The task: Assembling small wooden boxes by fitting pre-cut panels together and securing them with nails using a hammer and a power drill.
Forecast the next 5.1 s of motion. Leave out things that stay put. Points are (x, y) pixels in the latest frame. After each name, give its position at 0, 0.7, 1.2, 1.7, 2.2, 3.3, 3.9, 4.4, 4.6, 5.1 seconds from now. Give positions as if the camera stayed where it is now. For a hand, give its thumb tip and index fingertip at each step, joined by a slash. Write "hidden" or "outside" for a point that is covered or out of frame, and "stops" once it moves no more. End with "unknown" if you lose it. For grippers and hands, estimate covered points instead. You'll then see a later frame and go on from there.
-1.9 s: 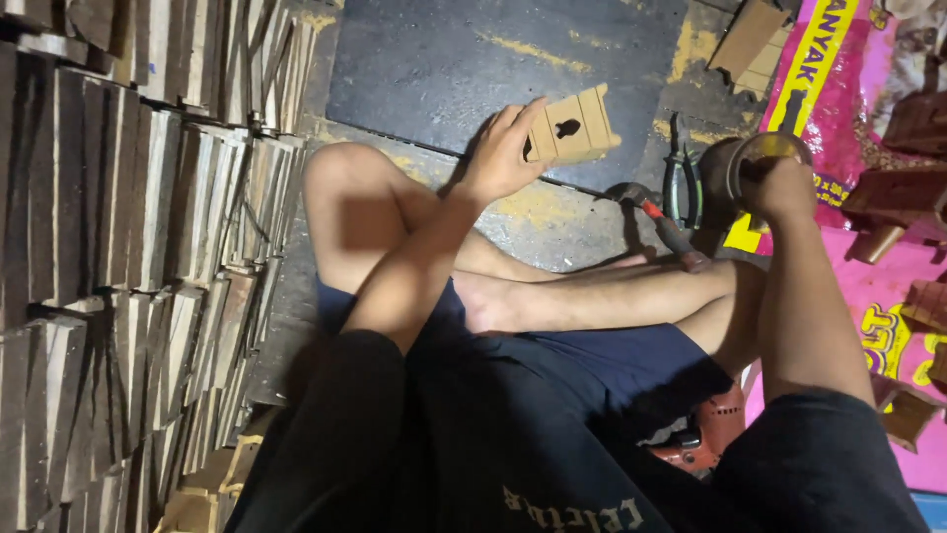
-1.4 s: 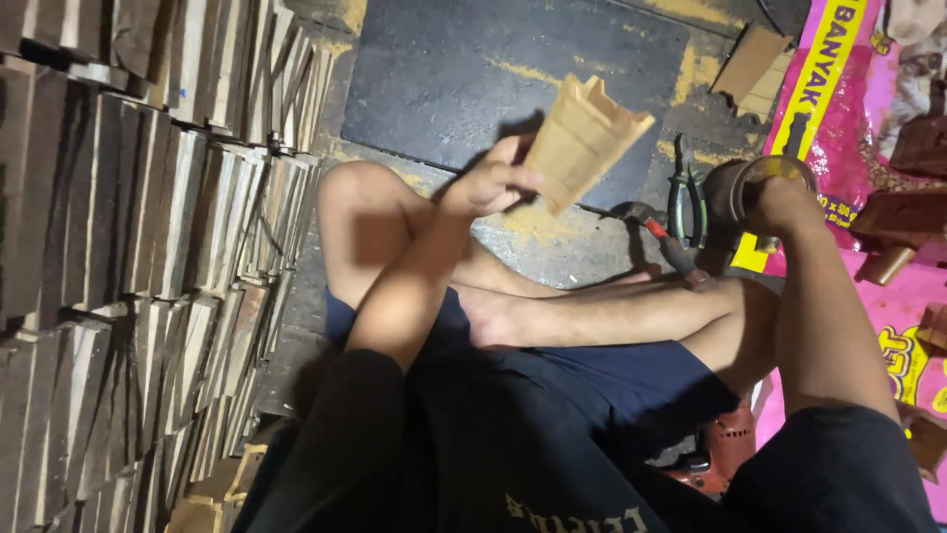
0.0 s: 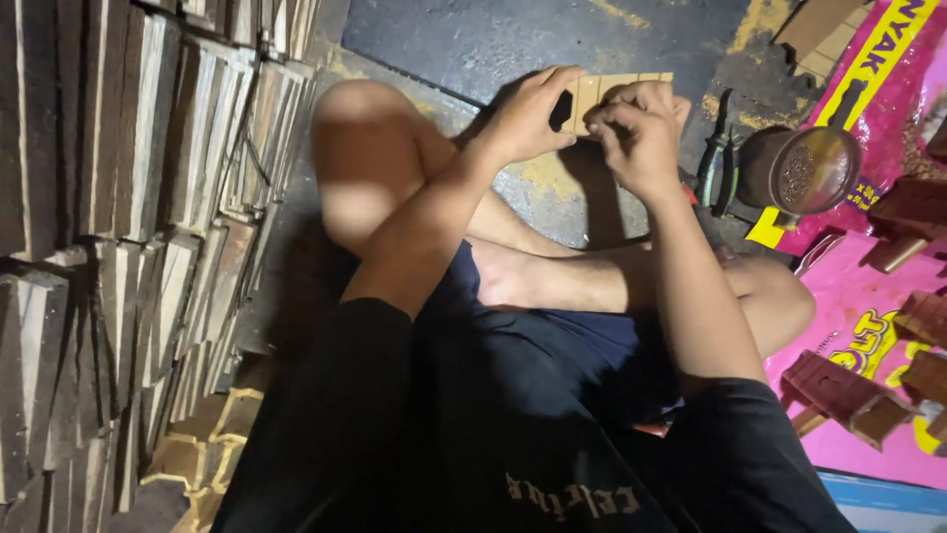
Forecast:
light wooden box with cut-out holes: (610, 101) (608, 97) (618, 113) (617, 104) (621, 104) (619, 104) (625, 102) (622, 99) (610, 79) (612, 86)
claw hammer with red and black handle: (691, 197) (685, 200) (681, 201) (650, 153) (624, 156) (681, 144) (638, 210) stops
pliers with green and black handles: (719, 148) (719, 148) (719, 148) (719, 148) (719, 148) (719, 148) (719, 148) (712, 138) (759, 130) (638, 158)
left hand: (567, 136)/(582, 73) (568, 129)/(582, 74) (572, 131)/(580, 84) (576, 120)/(579, 77) (575, 124)/(581, 78) (571, 133)/(581, 80) (593, 138)/(588, 130) (589, 143)/(597, 93) (602, 139)/(586, 89) (605, 142)/(582, 101)
right hand: (593, 127)/(592, 123) (590, 132)/(584, 124) (684, 219)/(704, 219) (640, 197)/(654, 167) (620, 197)/(627, 173) (677, 197)/(688, 163) (712, 181)/(722, 192) (686, 177)/(728, 151) (722, 159)/(766, 143) (648, 215)/(652, 181)

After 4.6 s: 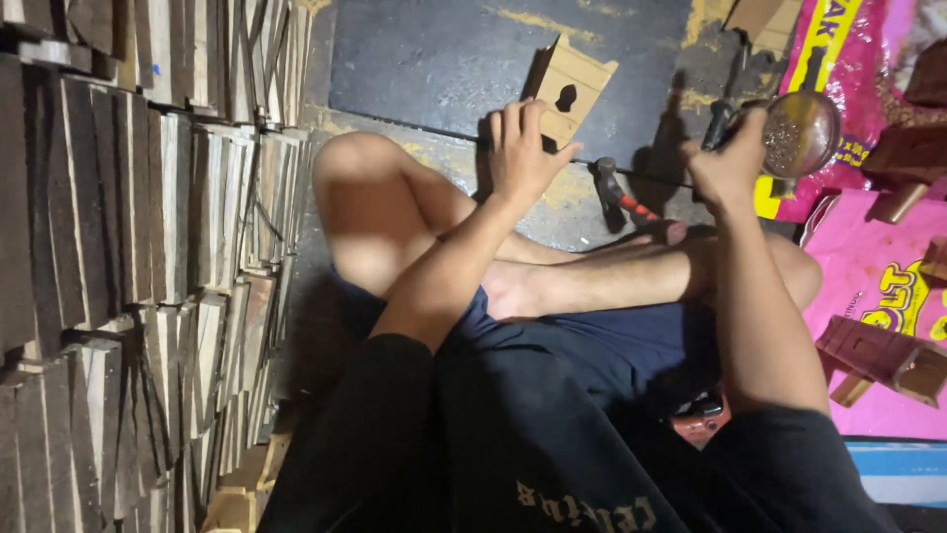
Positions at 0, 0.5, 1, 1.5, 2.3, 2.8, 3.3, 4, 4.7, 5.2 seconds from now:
light wooden box with cut-out holes: (568, 93) (572, 99) (572, 98) (571, 105) (576, 95) (572, 103) (566, 105) (574, 96) (595, 102) (603, 106)
pliers with green and black handles: (722, 111) (607, 158) (609, 156) (597, 150) (600, 138) (605, 161) (593, 147) (608, 167) (699, 132) (688, 189)
left hand: (574, 148)/(548, 107) (578, 151)/(547, 118) (575, 158)/(548, 118) (579, 159)/(545, 118) (570, 158)/(551, 114) (577, 158)/(546, 119) (582, 140)/(544, 124) (577, 154)/(560, 117) (571, 145)/(567, 106) (574, 147)/(576, 106)
right hand: (694, 145)/(732, 121) (631, 211)/(627, 178) (627, 195)/(635, 181) (621, 181)/(635, 173) (632, 191)/(634, 169) (636, 198)/(644, 179) (612, 162)/(645, 151) (642, 210)/(648, 199) (694, 169)/(689, 150) (750, 153)/(760, 141)

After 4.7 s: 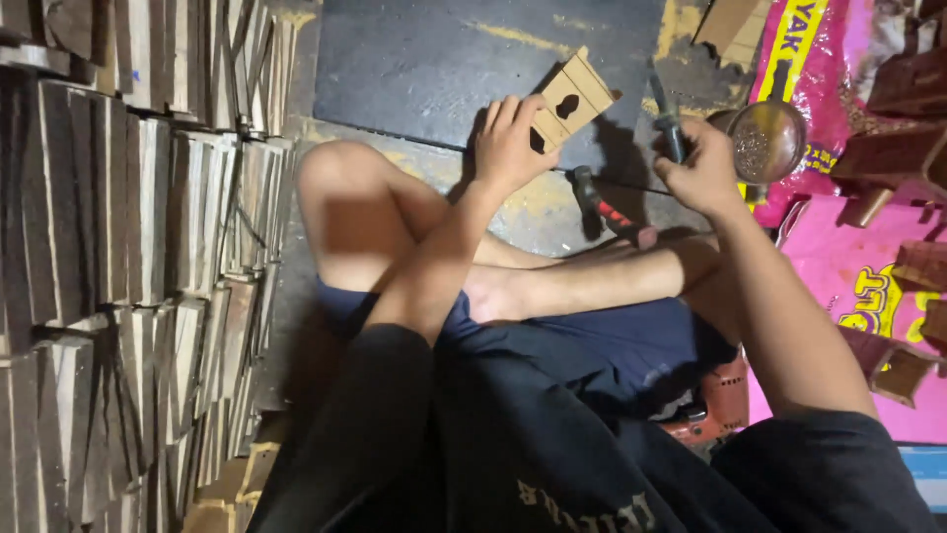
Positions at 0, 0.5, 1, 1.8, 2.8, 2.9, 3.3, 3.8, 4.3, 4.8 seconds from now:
light wooden box with cut-out holes: (570, 102) (577, 106) (585, 118) (584, 118) (570, 112) (569, 113) (572, 112) (579, 124) (572, 111) (565, 115)
claw hammer with red and black handle: (604, 209) (604, 209) (604, 209) (604, 209) (604, 209) (604, 209) (604, 209) (604, 209) (657, 194) (645, 166)
pliers with green and black handles: (667, 126) (660, 176) stops
right hand: (666, 164)/(660, 146) (718, 149)/(728, 137) (755, 170)/(770, 155) (788, 144)/(785, 135) (574, 145)/(569, 145) (572, 144)/(569, 146) (564, 145)/(560, 143) (607, 178)/(618, 157) (653, 239)/(661, 179) (652, 202)/(647, 158)

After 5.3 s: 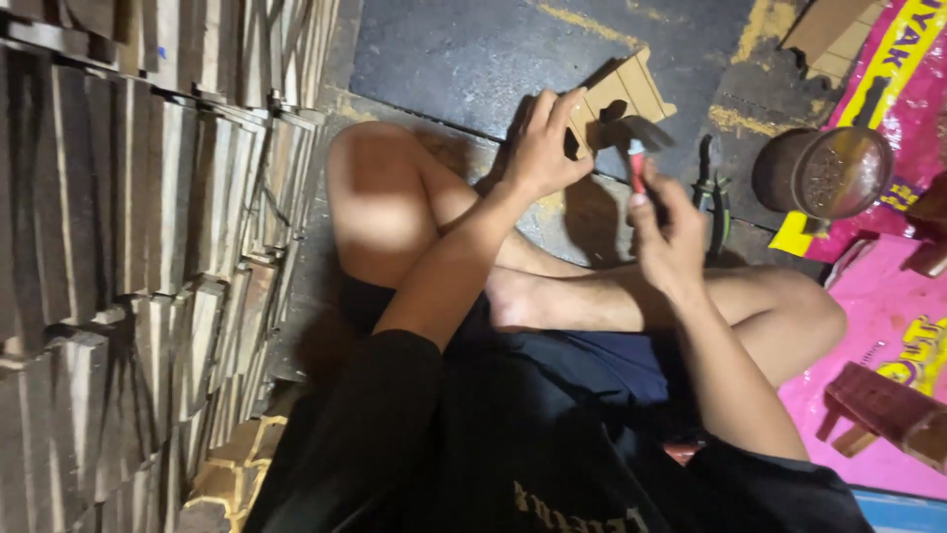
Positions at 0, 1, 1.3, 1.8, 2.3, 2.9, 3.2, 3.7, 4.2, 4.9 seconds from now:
light wooden box with cut-out holes: (618, 105) (613, 95) (616, 100) (619, 103) (621, 92) (697, 101) (752, 151) (715, 280) (707, 216) (617, 121)
claw hammer with red and black handle: (638, 163) (627, 160) (627, 168) (651, 181) (658, 194) (688, 238) stops
left hand: (583, 154)/(581, 90) (577, 141)/(577, 83) (581, 144)/(578, 87) (586, 152)/(580, 88) (589, 148)/(584, 71) (655, 171)/(679, 46) (708, 245)/(719, 103) (629, 302)/(823, 243) (637, 237)/(718, 157) (585, 159)/(589, 75)
right hand: (638, 203)/(644, 174) (629, 196)/(632, 173) (631, 204)/(636, 184) (641, 216)/(643, 196) (653, 222)/(668, 190) (642, 231)/(814, 140) (693, 225)/(842, 185) (756, 304)/(716, 217) (854, 156)/(856, 142) (856, 162)/(871, 161)

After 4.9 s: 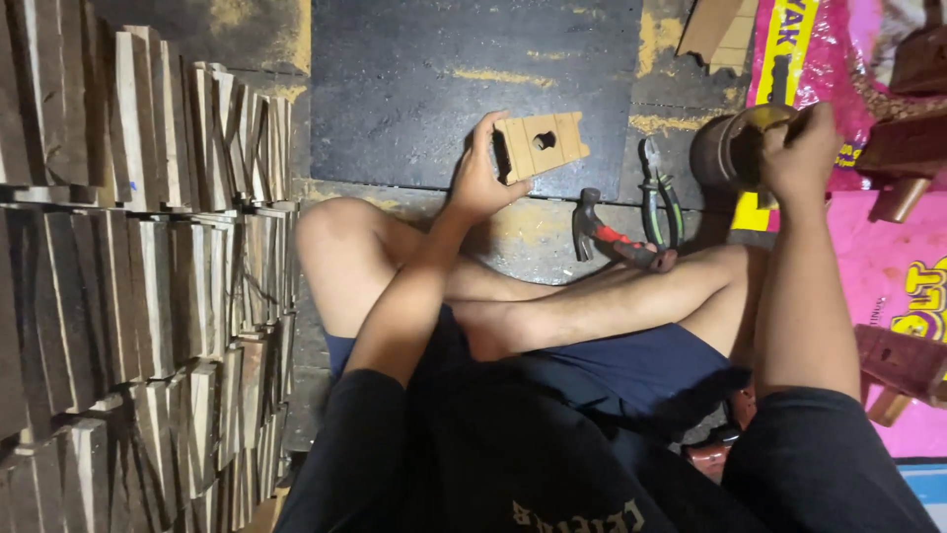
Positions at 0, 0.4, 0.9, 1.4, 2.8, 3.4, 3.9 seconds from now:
left hand: (522, 184)/(501, 113) (524, 189)/(503, 119) (528, 196)/(504, 122) (527, 192)/(505, 122) (528, 193)/(504, 121) (528, 191)/(503, 118) (534, 199)/(513, 125)
right hand: (784, 128)/(798, 124) (769, 142)/(767, 128) (741, 142)/(740, 133) (764, 143)/(754, 117) (764, 130)/(762, 127) (773, 132)/(774, 125) (539, 177)/(545, 179)

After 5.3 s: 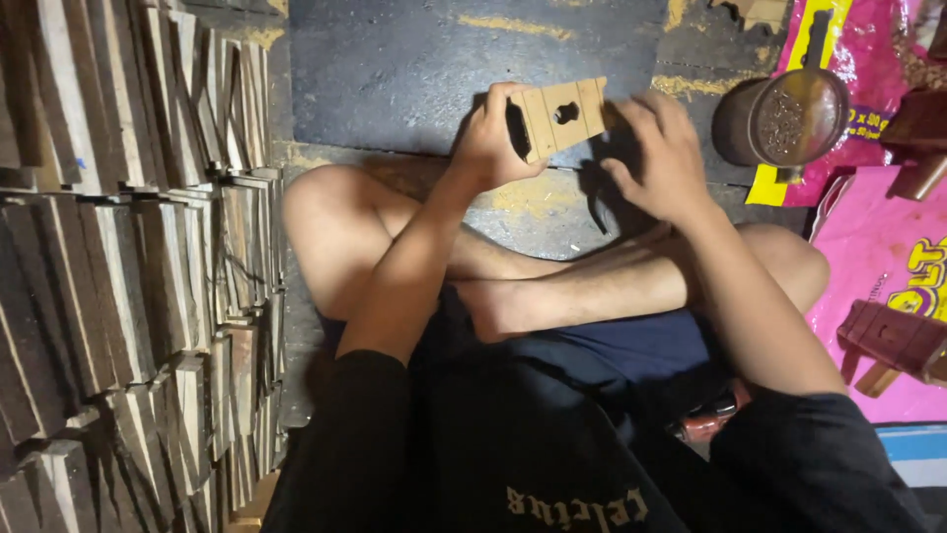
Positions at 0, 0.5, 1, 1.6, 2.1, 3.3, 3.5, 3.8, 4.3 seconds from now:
light wooden box with cut-out holes: (559, 117) (561, 113) (566, 107) (559, 108) (561, 106) (560, 111) (560, 104) (565, 100) (639, 133)
claw hammer with red and black handle: (596, 192) (605, 191) (625, 161) (601, 131) (575, 154) (594, 158) (587, 153) (608, 166) (636, 203)
left hand: (541, 151)/(522, 90) (544, 158)/(509, 101) (541, 153)/(524, 147) (544, 153)/(522, 150) (546, 152)/(518, 148) (541, 155)/(516, 149) (540, 154)/(516, 147) (549, 149)/(528, 133) (624, 185)/(602, 168)
right hand: (613, 165)/(622, 102) (639, 217)/(639, 189) (639, 212)/(643, 156) (624, 169)/(635, 131) (583, 182)/(591, 156) (597, 188)/(603, 162) (590, 186)/(592, 165) (602, 194)/(614, 168) (639, 219)/(702, 154)

